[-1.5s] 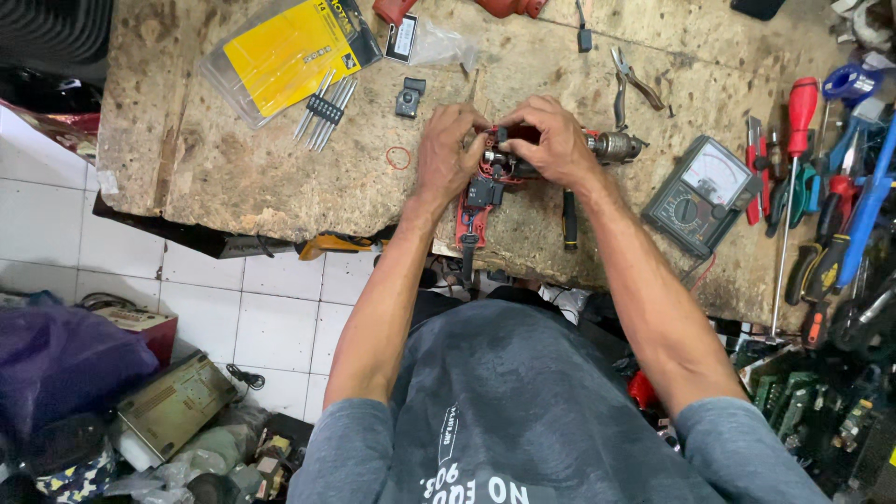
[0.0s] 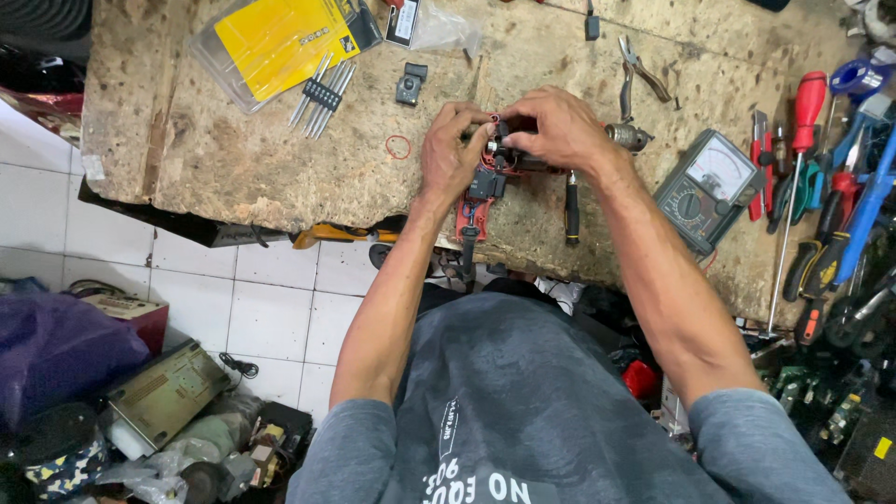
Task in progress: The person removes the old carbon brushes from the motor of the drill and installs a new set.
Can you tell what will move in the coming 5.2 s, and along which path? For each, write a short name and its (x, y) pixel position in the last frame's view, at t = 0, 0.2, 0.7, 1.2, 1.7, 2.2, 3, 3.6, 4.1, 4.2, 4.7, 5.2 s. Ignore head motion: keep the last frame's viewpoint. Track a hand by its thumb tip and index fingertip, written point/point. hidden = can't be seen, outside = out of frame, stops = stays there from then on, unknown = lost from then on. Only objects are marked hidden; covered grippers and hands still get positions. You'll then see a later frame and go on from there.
right hand: (505, 142)/(502, 118) (505, 140)/(506, 120) (504, 142)/(511, 120) (506, 144)/(513, 121) (513, 136)/(517, 119) (507, 137)/(520, 120) (504, 136)/(520, 124) (509, 136)/(515, 124) (509, 135)/(516, 124) (510, 133)/(514, 124) (511, 138)/(508, 120) (506, 145)/(516, 127)

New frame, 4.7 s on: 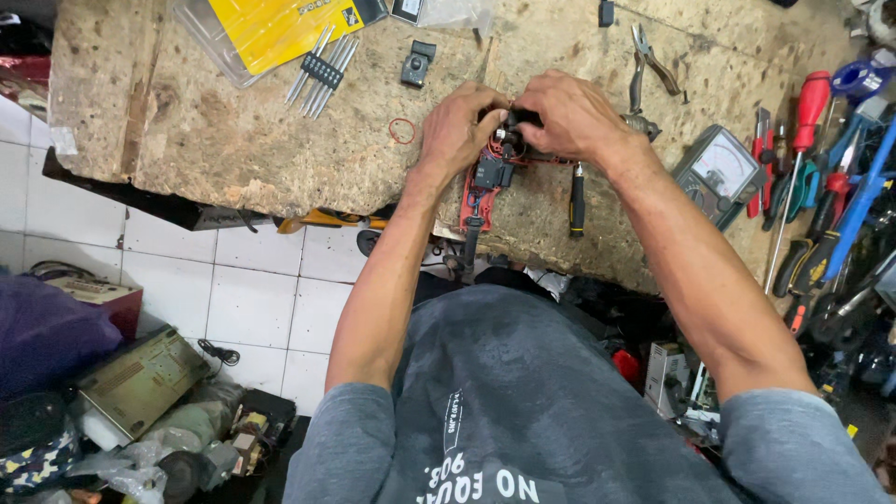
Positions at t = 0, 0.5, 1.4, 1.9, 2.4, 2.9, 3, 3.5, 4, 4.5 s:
left hand: (507, 113)/(505, 109) (506, 110)/(503, 110) (492, 115)/(500, 111) (499, 139)/(502, 110) (500, 142)/(500, 112) (501, 144)/(499, 117) (505, 140)/(498, 117) (508, 140)/(502, 116) (500, 117)/(495, 96) (479, 105)/(488, 100)

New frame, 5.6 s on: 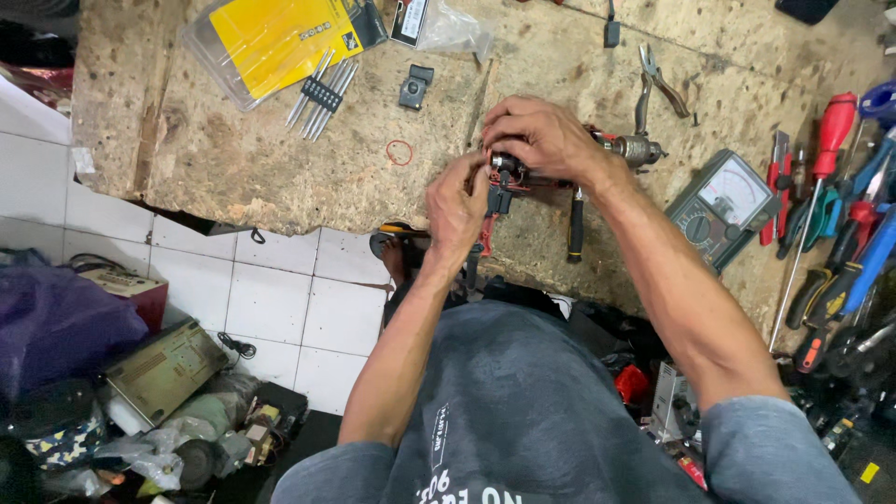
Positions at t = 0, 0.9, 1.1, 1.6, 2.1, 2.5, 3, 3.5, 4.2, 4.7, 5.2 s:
needle-nose pliers: (652, 77) (652, 77) (652, 77) (652, 77) (652, 77) (652, 77) (652, 77) (652, 77) (652, 77) (653, 81) (560, 143)
left hand: (486, 168)/(489, 156) (484, 164)/(485, 152) (486, 176)/(484, 158) (479, 176)/(482, 162) (484, 180)/(472, 175) (483, 182)/(479, 168) (501, 188)/(478, 154) (486, 179)/(476, 162) (502, 188)/(475, 150) stops
right hand: (493, 146)/(486, 144) (488, 142)/(490, 127) (491, 149)/(483, 129) (498, 147)/(485, 125) (499, 136)/(486, 136) (493, 141)/(502, 144) (510, 140)/(505, 134) (495, 143)/(500, 139) (574, 171)/(577, 167) (634, 103)/(656, 104) (554, 163)/(569, 169)

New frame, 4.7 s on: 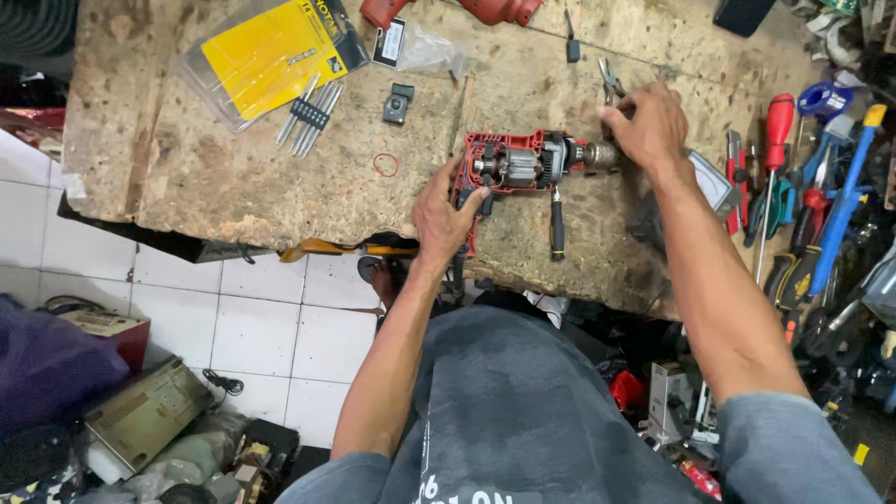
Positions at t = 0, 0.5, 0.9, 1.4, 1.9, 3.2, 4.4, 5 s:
needle-nose pliers: (613, 88) (531, 141) (500, 153) (492, 148) (496, 163) (486, 144) (557, 88) (463, 130)
right hand: (599, 109)/(619, 109) (530, 160)/(545, 166) (507, 172)/(530, 180) (502, 164)/(528, 175) (522, 186)/(536, 198) (503, 154)/(516, 162) (554, 101)/(575, 113) (473, 153)/(475, 139)

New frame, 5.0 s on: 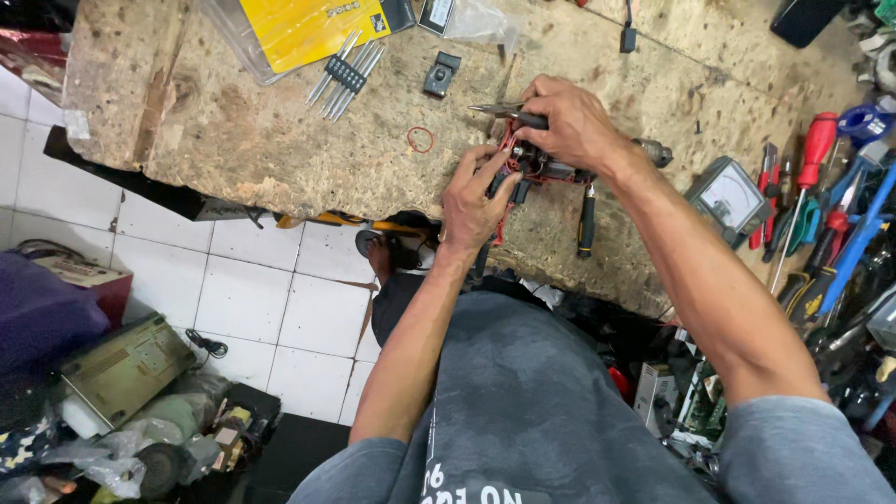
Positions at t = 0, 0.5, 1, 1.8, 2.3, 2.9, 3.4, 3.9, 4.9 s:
needle-nose pliers: (515, 113) (512, 106) (528, 91) (568, 211) (547, 197) (542, 191) (565, 163) (597, 113) (538, 191)
left hand: (519, 174)/(508, 151) (518, 171)/(506, 149) (526, 174)/(506, 151) (520, 170)/(518, 148) (534, 187)/(530, 137) (535, 184)/(526, 136) (544, 192)/(522, 123) (541, 129)/(529, 111) (534, 196)/(525, 160)
right hand: (516, 138)/(519, 123) (511, 134)/(524, 124) (516, 119)/(539, 116) (565, 233)/(579, 240) (540, 218)/(556, 231) (528, 216)/(544, 233) (564, 188)/(572, 197) (567, 139)/(600, 145) (522, 219)/(539, 227)

